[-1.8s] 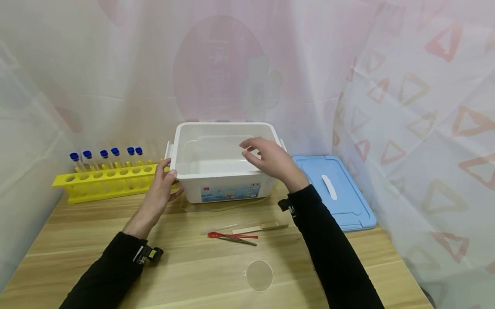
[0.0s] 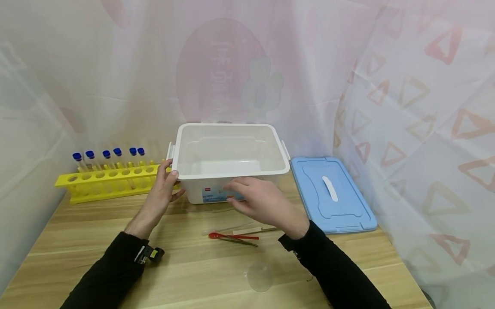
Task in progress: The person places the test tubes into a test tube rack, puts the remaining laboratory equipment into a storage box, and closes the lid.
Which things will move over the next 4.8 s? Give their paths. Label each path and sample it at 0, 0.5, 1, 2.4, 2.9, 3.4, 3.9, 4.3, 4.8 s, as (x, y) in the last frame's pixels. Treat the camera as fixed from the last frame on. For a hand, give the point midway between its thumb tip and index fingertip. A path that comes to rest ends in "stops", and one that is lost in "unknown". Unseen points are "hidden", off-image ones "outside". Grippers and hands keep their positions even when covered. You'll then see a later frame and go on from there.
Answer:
yellow rubber tubing with bent glass tube: (229, 209) (229, 209) (229, 209) (226, 210) (229, 211) (232, 206) (237, 197) (242, 191) (244, 178)
right hand: (220, 196) (216, 206) (217, 213) (228, 217) (228, 214) (229, 204) (233, 193) (235, 184) (236, 169)

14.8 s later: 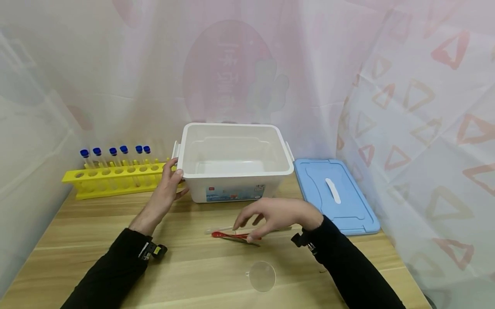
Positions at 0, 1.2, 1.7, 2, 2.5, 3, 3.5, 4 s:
round clear watch glass: (262, 276) (259, 274) (244, 266) (234, 260) (229, 257) (227, 253) (221, 219) hidden
right hand: (234, 233) (250, 270) (234, 258) (225, 253) (219, 253) (215, 246) (215, 214) unknown

